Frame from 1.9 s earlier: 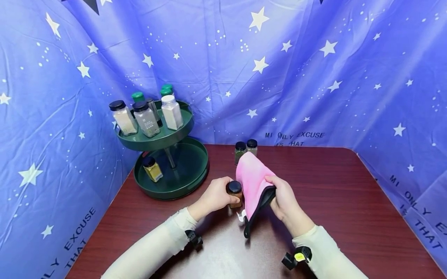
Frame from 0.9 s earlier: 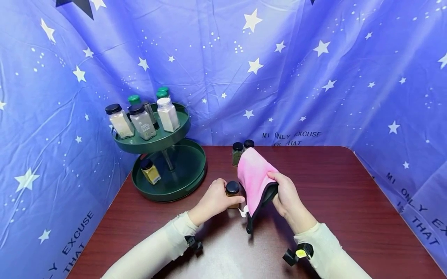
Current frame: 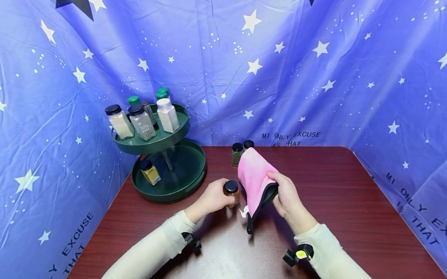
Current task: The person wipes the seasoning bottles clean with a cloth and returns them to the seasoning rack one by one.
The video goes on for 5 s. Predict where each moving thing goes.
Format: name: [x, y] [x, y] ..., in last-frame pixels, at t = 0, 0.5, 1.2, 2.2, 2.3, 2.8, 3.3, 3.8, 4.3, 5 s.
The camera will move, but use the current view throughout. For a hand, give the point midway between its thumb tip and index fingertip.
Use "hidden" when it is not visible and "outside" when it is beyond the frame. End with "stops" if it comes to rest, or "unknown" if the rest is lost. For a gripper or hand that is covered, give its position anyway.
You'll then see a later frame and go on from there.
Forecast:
pink cloth with black trim: [256, 181] [256, 180] [245, 186] [245, 193] [246, 193] [247, 186] [249, 190] [255, 179] stops
orange-brown spice jar with black lid: [232, 194] [233, 194] [232, 194] [233, 195] [233, 195] [233, 195] [234, 195] [235, 194] [235, 194] [229, 182]
left hand: [239, 193] [240, 194] [241, 197] [242, 198] [242, 198] [241, 198] [242, 197] [242, 196] [242, 198] [239, 183]
right hand: [272, 174] [272, 175] [257, 182] [257, 188] [257, 188] [259, 183] [260, 184] [271, 176] stops

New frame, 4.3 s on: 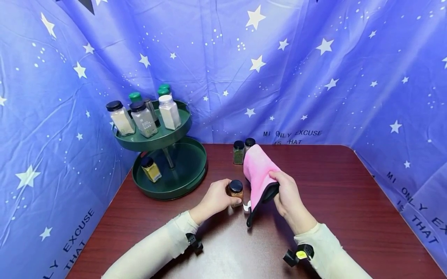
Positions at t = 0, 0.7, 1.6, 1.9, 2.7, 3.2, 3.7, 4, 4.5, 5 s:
pink cloth with black trim: [260, 176] [257, 178] [253, 178] [253, 181] [255, 179] [253, 182] [255, 180] [255, 183] [251, 185] [254, 176]
orange-brown spice jar with black lid: [236, 192] [231, 180] [233, 169] [229, 167] [235, 173] [230, 168] [236, 175] [236, 172] [232, 165] [226, 165]
left hand: [243, 196] [240, 181] [240, 172] [237, 170] [241, 174] [236, 168] [242, 174] [242, 171] [239, 165] [232, 165]
right hand: [275, 175] [272, 176] [267, 173] [266, 175] [264, 174] [266, 177] [265, 175] [264, 176] [267, 179] [270, 176]

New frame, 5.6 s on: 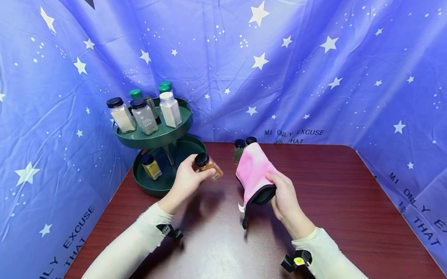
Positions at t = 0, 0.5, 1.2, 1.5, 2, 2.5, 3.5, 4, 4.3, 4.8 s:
orange-brown spice jar with black lid: [209, 166] [187, 164] [169, 166] [166, 168] [163, 171] stops
left hand: [216, 166] [194, 163] [174, 165] [171, 168] [169, 171] [169, 172] [165, 166] [164, 158] [169, 153] [200, 153]

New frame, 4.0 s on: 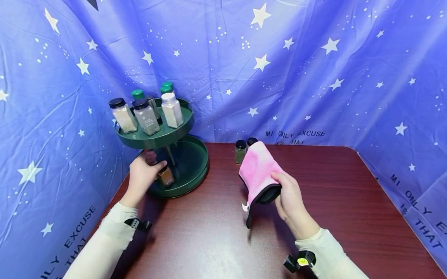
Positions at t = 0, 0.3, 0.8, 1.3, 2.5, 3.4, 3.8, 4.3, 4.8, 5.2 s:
pink cloth with black trim: [259, 174] [259, 174] [261, 172] [264, 171] stops
green herb jar with black lid: [240, 151] [240, 151] [240, 151] [240, 151] [240, 151] [238, 153] [237, 153] [235, 162] [236, 176] [237, 187]
left hand: [165, 158] [170, 154] [201, 153] [225, 154] [244, 150] [245, 150] [244, 153] [243, 164] [244, 179] [244, 189]
right hand: [276, 173] [276, 173] [278, 171] [281, 171] [283, 171] stops

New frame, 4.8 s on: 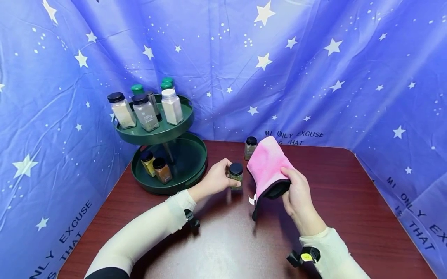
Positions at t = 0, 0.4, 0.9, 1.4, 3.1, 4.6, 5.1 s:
pink cloth with black trim: [268, 168] [267, 170] [264, 173] [263, 174] [240, 185] [240, 184] [231, 176]
green herb jar with black lid: [235, 175] [236, 186] [237, 191] [237, 191] [236, 203] [236, 198] [236, 198]
left hand: [243, 178] [242, 188] [244, 194] [243, 194] [243, 195] [247, 196] unknown
right hand: [287, 169] [284, 169] [281, 171] [279, 172] [251, 193] [255, 187] [236, 185]

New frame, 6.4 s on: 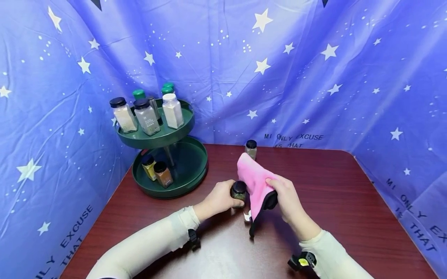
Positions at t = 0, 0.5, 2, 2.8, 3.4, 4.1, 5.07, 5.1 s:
right hand: [270, 180] [272, 178] [264, 186] [266, 182] [266, 182] [275, 178] [281, 177] [281, 177]

